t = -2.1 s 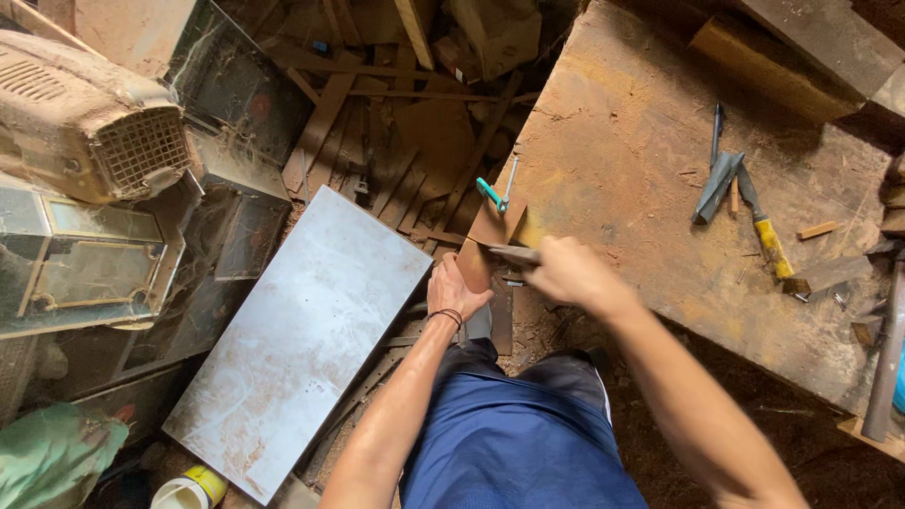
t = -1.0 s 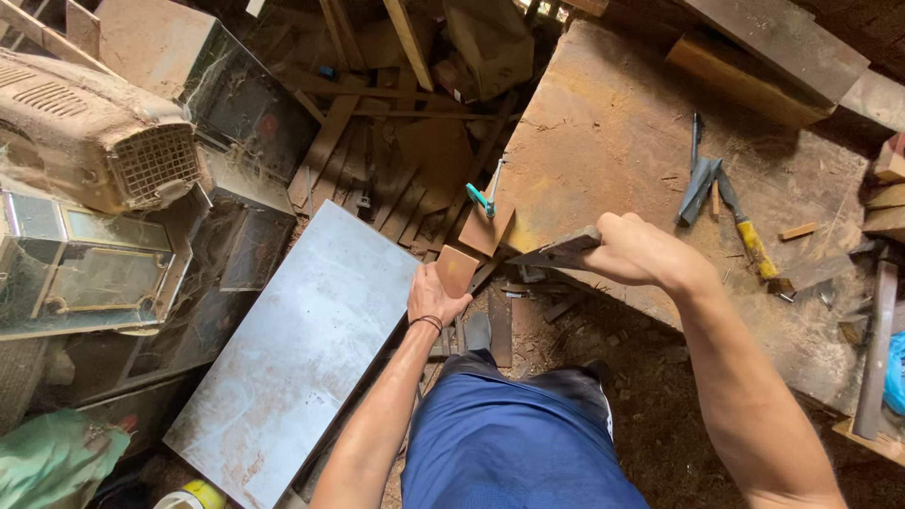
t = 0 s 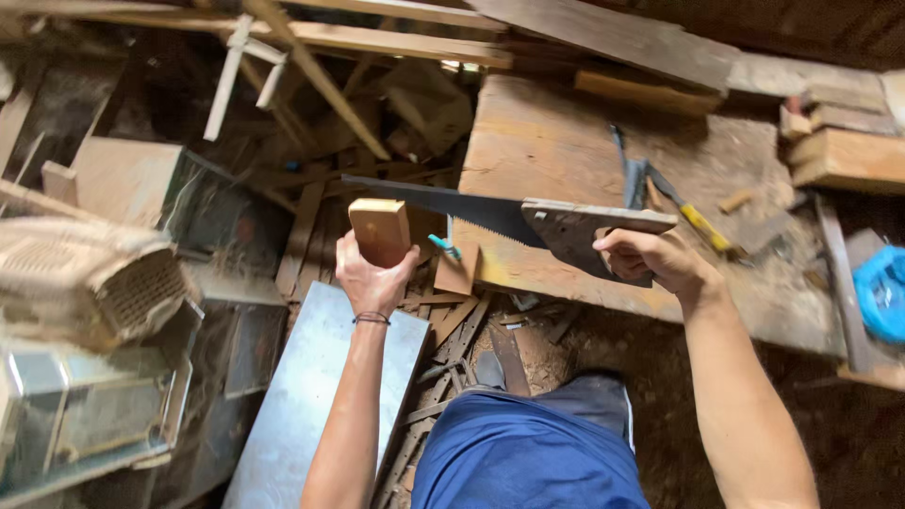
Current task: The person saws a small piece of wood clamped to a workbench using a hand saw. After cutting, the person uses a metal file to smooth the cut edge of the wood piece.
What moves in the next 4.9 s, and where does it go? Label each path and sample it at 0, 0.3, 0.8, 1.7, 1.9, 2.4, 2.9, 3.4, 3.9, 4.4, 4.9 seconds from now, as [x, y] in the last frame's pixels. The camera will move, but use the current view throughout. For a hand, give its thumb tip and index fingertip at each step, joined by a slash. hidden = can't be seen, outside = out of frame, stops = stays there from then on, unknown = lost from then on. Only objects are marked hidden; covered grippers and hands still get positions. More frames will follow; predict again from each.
hand saw: [530, 222] [637, 214] [688, 197] [701, 146] stops
small wood block: [380, 230] [507, 186] [575, 206] [569, 199] [565, 205] [548, 227] [538, 215] [522, 212] [524, 202] [530, 217] [529, 242]
dark gray sanding block: [635, 184] [635, 184] [635, 184] [649, 169] [653, 157] [584, 199] [588, 187] [618, 170] [581, 190] [616, 168] [566, 235]
left hand: [413, 249]/[370, 229] [525, 221]/[489, 177] [578, 235]/[553, 200] [581, 222]/[549, 192] [574, 227]/[548, 192] [563, 229]/[526, 192] [545, 237]/[501, 195] [510, 201]/[533, 224] [510, 203]/[529, 208] [549, 225]/[507, 224] [544, 263]/[501, 226]
right hand: [601, 241]/[623, 255] [694, 257]/[724, 281] [734, 227]/[760, 253] [629, 190]/[616, 182] [604, 199]/[608, 186] [582, 230]/[566, 208] [584, 206]/[575, 187] [608, 186]/[598, 168] [577, 212]/[567, 194] [600, 190]/[593, 164] [573, 259]/[554, 241]

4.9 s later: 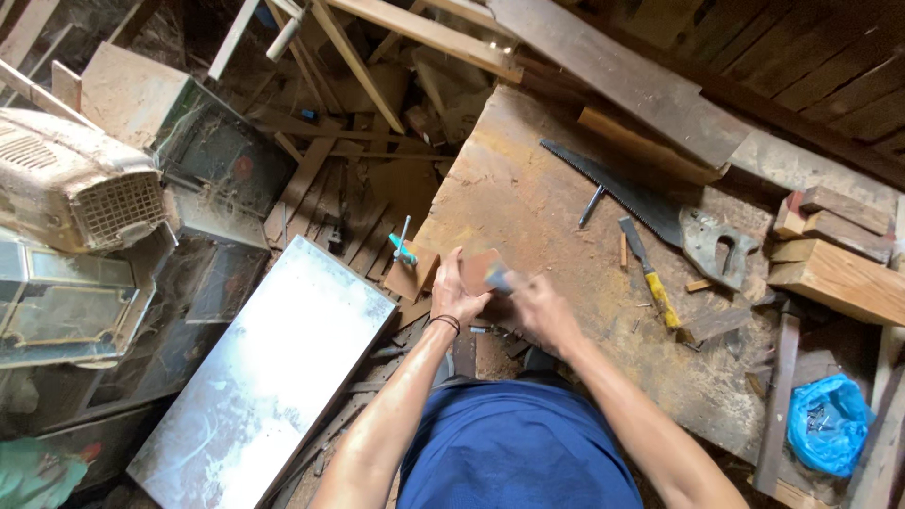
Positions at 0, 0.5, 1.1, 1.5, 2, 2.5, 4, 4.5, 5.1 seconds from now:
small wood block: [479, 271] [470, 288] [486, 276] [501, 273] [507, 281] [500, 287] [494, 297] [472, 276] [472, 284]
dark gray sanding block: [502, 280] [481, 274] [487, 263] [491, 274] [533, 268] [514, 276] [504, 278] [479, 286] [506, 278]
left hand: [489, 295]/[457, 248] [479, 293]/[450, 259] [491, 294]/[476, 267] [491, 294]/[475, 258] [487, 295]/[480, 270] [489, 293]/[479, 279] [486, 306]/[484, 291] [455, 292]/[451, 292] [460, 299]/[463, 299]
right hand: [516, 299]/[504, 277] [486, 286]/[483, 260] [503, 286]/[491, 265] [507, 297]/[496, 272] [538, 279]/[534, 263] [526, 291]/[515, 272] [514, 293]/[505, 277] [484, 305]/[475, 283] [509, 291]/[504, 278]

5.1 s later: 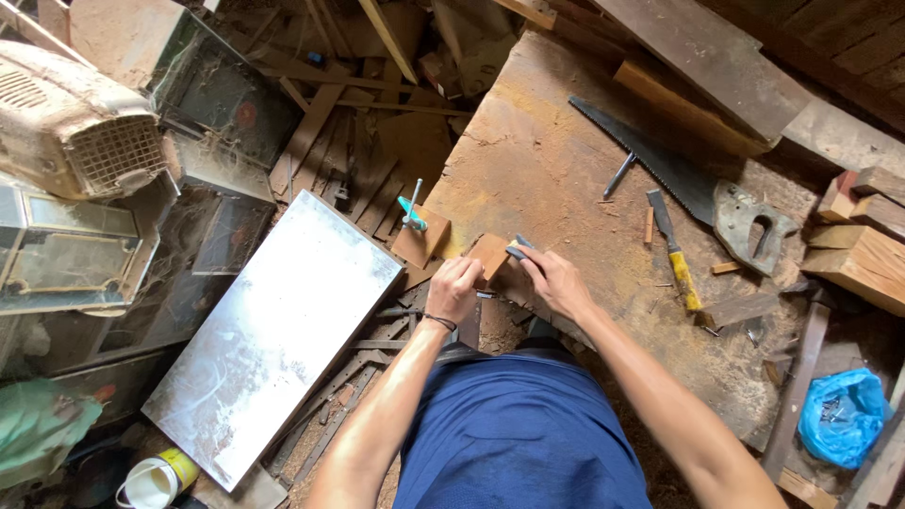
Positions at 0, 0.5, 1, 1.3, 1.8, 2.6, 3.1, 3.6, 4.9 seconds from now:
small wood block: [488, 256] [498, 240] [493, 230] [493, 228] [497, 236] [515, 241] [505, 242] [521, 237] [528, 234]
dark gray sanding block: [523, 250] [532, 247] [515, 237] [516, 233] [532, 245] [567, 235] [531, 244] [544, 230] [525, 242]
left hand: [475, 270]/[478, 271] [516, 275]/[481, 213] [508, 254]/[486, 209] [509, 253]/[485, 210] [510, 250]/[484, 215] [492, 217]/[507, 227] [481, 237]/[514, 249] [504, 242]/[522, 246] [503, 233]/[523, 239]
right hand: [525, 265]/[520, 250] [531, 259]/[527, 236] [511, 255]/[506, 229] [516, 255]/[510, 228] [533, 266]/[529, 238] [562, 251]/[564, 223] [529, 263]/[523, 237] [542, 249]/[532, 226] [539, 262]/[514, 237]

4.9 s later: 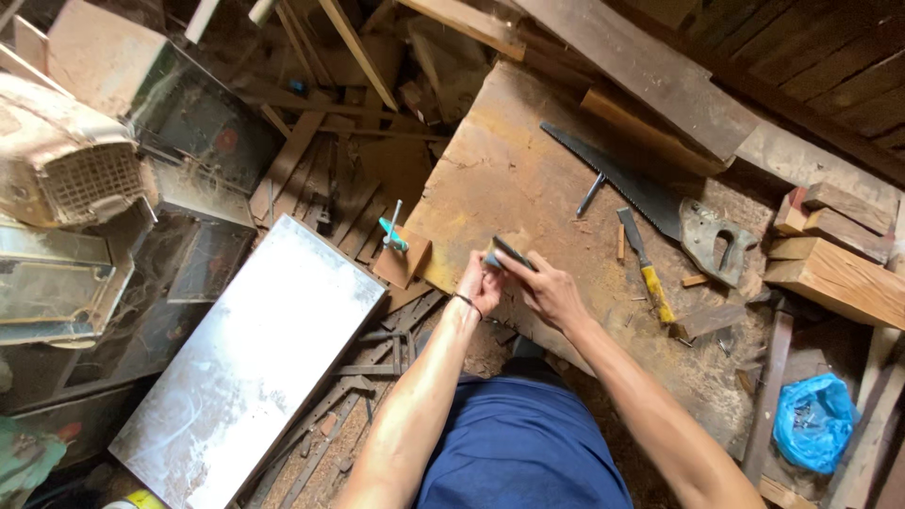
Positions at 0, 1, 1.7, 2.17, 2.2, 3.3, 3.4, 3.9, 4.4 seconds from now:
small wood block: [509, 249] [492, 271] stops
dark gray sanding block: [506, 254] [536, 240] [487, 254] stops
teal metal clamp: [392, 233] [392, 233] [392, 233] [385, 244] [382, 243] [403, 252] [401, 252] hidden hidden
left hand: [485, 248]/[505, 254] [478, 269]/[473, 255] [426, 260]/[402, 244] [376, 222]/[387, 207] [376, 215]/[389, 202] [419, 239]/[416, 236] [413, 242]/[415, 235] [411, 245]/[397, 240] [420, 237]/[401, 237]
right hand: [521, 275]/[496, 252] [522, 255]/[539, 232] [452, 215]/[446, 220] [425, 215]/[407, 227] [424, 215]/[405, 227] [406, 266]/[413, 276] [403, 262]/[407, 273] [411, 268]/[413, 282] [411, 266]/[415, 268]

